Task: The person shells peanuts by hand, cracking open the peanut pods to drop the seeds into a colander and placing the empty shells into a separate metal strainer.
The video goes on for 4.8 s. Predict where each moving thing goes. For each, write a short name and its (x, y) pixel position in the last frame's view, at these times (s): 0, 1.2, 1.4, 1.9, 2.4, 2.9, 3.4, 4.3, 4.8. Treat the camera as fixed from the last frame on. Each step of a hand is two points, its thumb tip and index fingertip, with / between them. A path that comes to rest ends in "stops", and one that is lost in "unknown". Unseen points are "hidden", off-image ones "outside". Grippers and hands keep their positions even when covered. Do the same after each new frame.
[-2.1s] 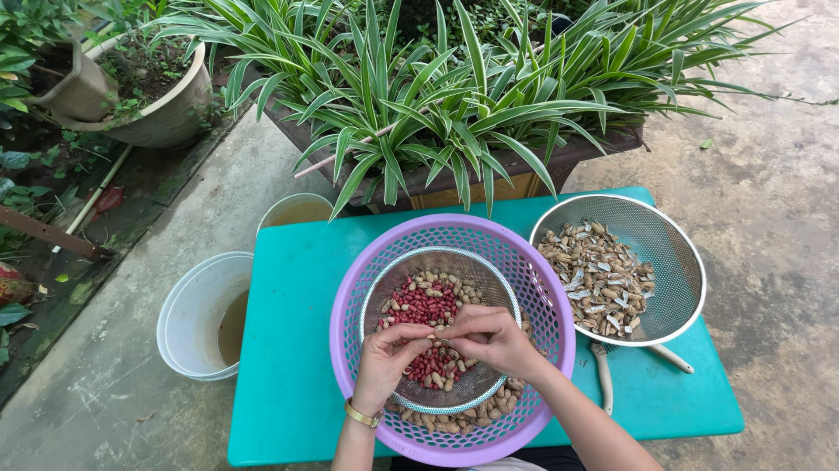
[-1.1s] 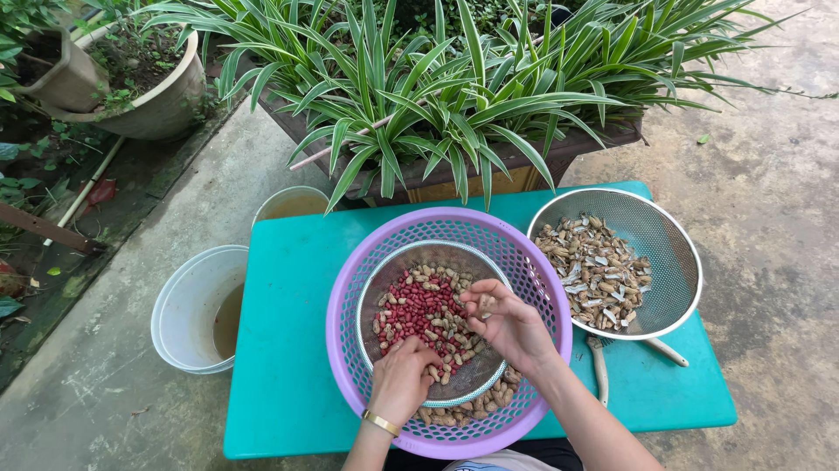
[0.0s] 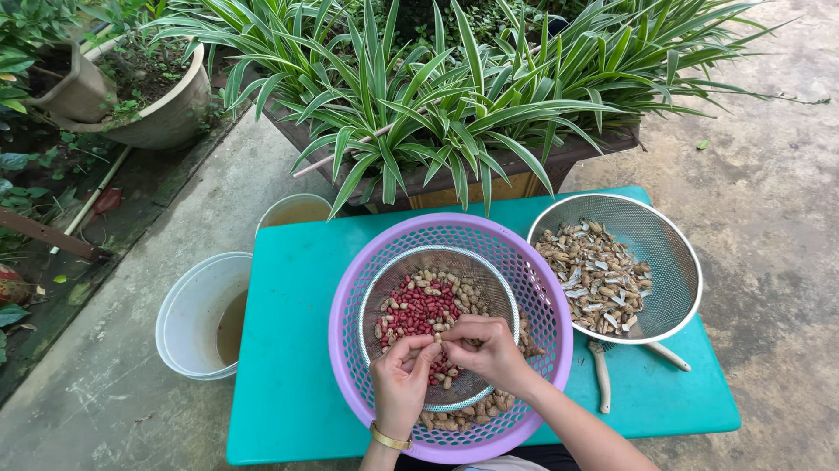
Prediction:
peanut pod: (438, 339) (440, 341) (439, 339) (439, 326) (444, 337) (447, 342) (455, 331) hidden hidden
left hand: (435, 346)/(434, 339) (436, 344)/(433, 341) (435, 345)/(433, 340) (433, 336)/(430, 313) (433, 346)/(437, 331) (435, 352)/(438, 343) (441, 346)/(438, 339) (452, 373)/(444, 359) (440, 366)/(442, 358)
right hand: (449, 348)/(444, 340) (448, 349)/(446, 341) (449, 349)/(448, 341) (446, 331)/(445, 326) (455, 347)/(449, 337) (461, 346)/(452, 342) (460, 317)/(446, 323) (459, 365)/(451, 359) (461, 364)/(457, 359)

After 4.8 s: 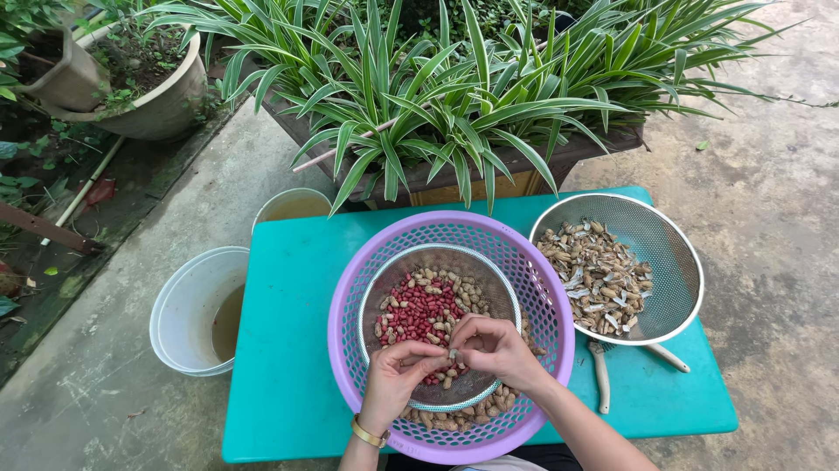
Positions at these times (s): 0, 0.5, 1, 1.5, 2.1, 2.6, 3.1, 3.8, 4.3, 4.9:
peanut pod: (452, 353) (461, 337) hidden hidden hidden hidden hidden hidden hidden hidden
left hand: (439, 359)/(441, 351) (433, 338)/(443, 322) (441, 369)/(450, 365) (444, 362)/(444, 347) (430, 356)/(429, 344) (438, 339)/(438, 326) (430, 292)/(433, 289) (445, 330)/(447, 321) (442, 327)/(441, 319) (439, 328)/(438, 317)
right hand: (461, 357)/(456, 352) (471, 321)/(453, 321) (476, 327)/(466, 328) (455, 358)/(445, 345) (451, 347)/(445, 341) (460, 323)/(448, 323) (587, 251)/(582, 238) (457, 329)/(452, 321) (455, 327)/(448, 321) (450, 327)/(445, 321)

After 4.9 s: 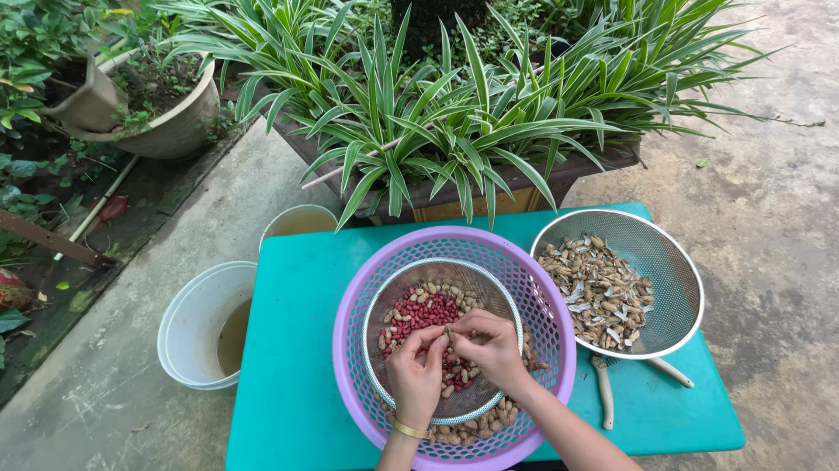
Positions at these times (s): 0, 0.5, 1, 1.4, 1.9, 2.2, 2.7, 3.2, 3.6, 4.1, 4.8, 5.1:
peanut pod: (448, 331) (445, 326) (447, 316) (420, 328) (447, 328) hidden hidden hidden hidden hidden hidden hidden
left hand: (444, 337)/(443, 327) (438, 330)/(436, 321) (423, 324)/(423, 314) (414, 330)/(417, 319) (400, 314)/(404, 304) (399, 345)/(396, 338) (419, 345)/(421, 338) (417, 340)/(417, 330) (421, 333)/(417, 323) (427, 335)/(425, 323) (425, 343)/(423, 331) (425, 342)/(423, 329)
right hand: (455, 337)/(450, 331) (454, 324)/(447, 318) (459, 314)/(453, 312) (460, 315)/(448, 313) (443, 307)/(431, 318) (438, 320)/(434, 326) (431, 349)/(429, 343) (450, 323)/(447, 323) (454, 309)/(441, 314) (460, 301)/(436, 291) (450, 310)/(435, 306) (455, 307)/(439, 313)

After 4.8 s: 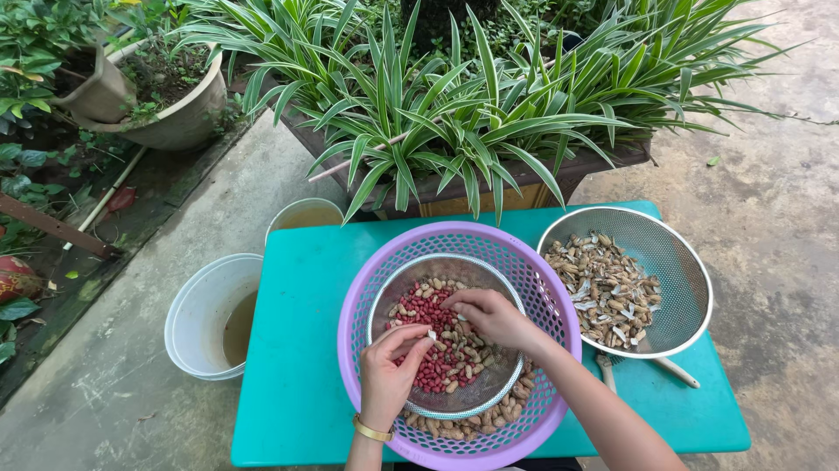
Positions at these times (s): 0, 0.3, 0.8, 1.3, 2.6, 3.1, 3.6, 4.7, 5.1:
peanut pod: (433, 335) (432, 334) (475, 324) hidden hidden hidden hidden hidden hidden
peanut pod: hidden hidden hidden (451, 336) (496, 314) hidden hidden hidden hidden
left hand: (428, 342)/(426, 330) (428, 341)/(427, 328) (431, 338)/(425, 336) (446, 343)/(442, 341) (442, 337)/(445, 327) (449, 346)/(449, 335) (452, 355)/(453, 343) (441, 349)/(444, 346) (430, 341)/(430, 328)
right hand: (454, 310)/(439, 305) (460, 306)/(443, 312) (464, 302)/(453, 312) (578, 256)/(581, 239) (504, 320)/(497, 311) (487, 334)/(482, 330) (463, 352)/(457, 342) (462, 345)/(453, 338) (466, 337)/(463, 327)

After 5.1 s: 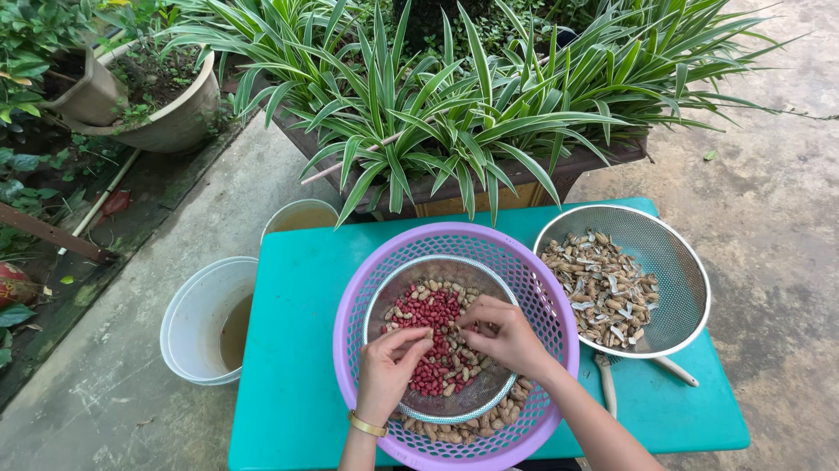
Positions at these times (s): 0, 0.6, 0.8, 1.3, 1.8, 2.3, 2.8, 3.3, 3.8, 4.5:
peanut pod: (446, 330) (460, 333) (470, 334) hidden hidden hidden hidden hidden hidden hidden
peanut pod: hidden hidden hidden (467, 336) (457, 341) (447, 342) (480, 355) hidden hidden hidden
left hand: (427, 342)/(427, 329) (435, 343)/(434, 328) (451, 343)/(447, 321) (461, 345)/(455, 341) (453, 350)/(453, 333) (421, 342)/(421, 326) (425, 310)/(425, 300) (450, 318)/(450, 312) (446, 346)/(442, 323) (430, 339)/(425, 331)
right hand: (463, 338)/(460, 327) (469, 331)/(462, 327) (471, 316)/(453, 317) (507, 317)/(494, 326) (466, 343)/(461, 338) (460, 351)/(457, 343) (469, 329)/(461, 332) (485, 325)/(474, 324) (459, 347)/(457, 345) (466, 334)/(463, 331)

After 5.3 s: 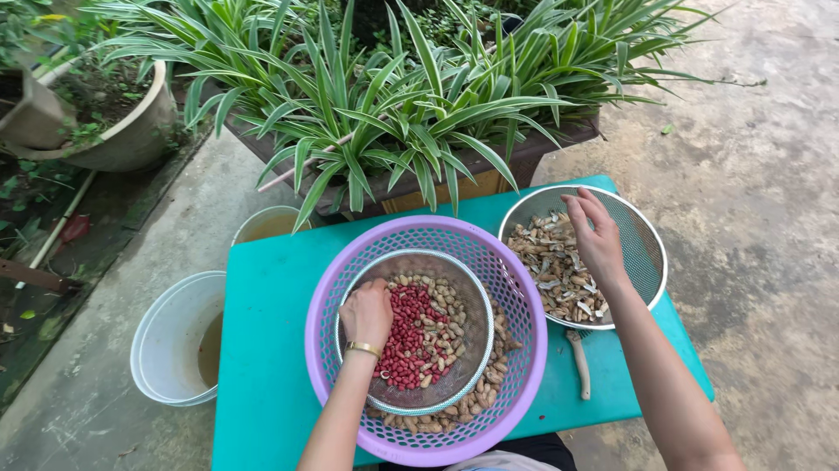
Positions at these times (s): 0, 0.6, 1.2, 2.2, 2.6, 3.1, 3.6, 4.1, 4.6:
peanut pod: hidden hidden hidden (414, 351) (412, 348) (469, 317) hidden hidden hidden
left hand: (387, 292)/(386, 288) (438, 308)/(447, 297) (455, 372)/(460, 360) (407, 359)/(410, 349) (401, 352)/(408, 341) (438, 350)/(442, 341) (416, 343)/(416, 333) (421, 350)/(419, 343) (396, 341)/(396, 329)
right hand: (572, 203)/(562, 198) (543, 419)/(538, 409) (551, 403)/(554, 401) (424, 356)/(419, 349) (431, 361)/(419, 353) (475, 318)/(465, 304) (431, 340)/(425, 333) (434, 349)/(428, 344) (436, 338)/(429, 328)

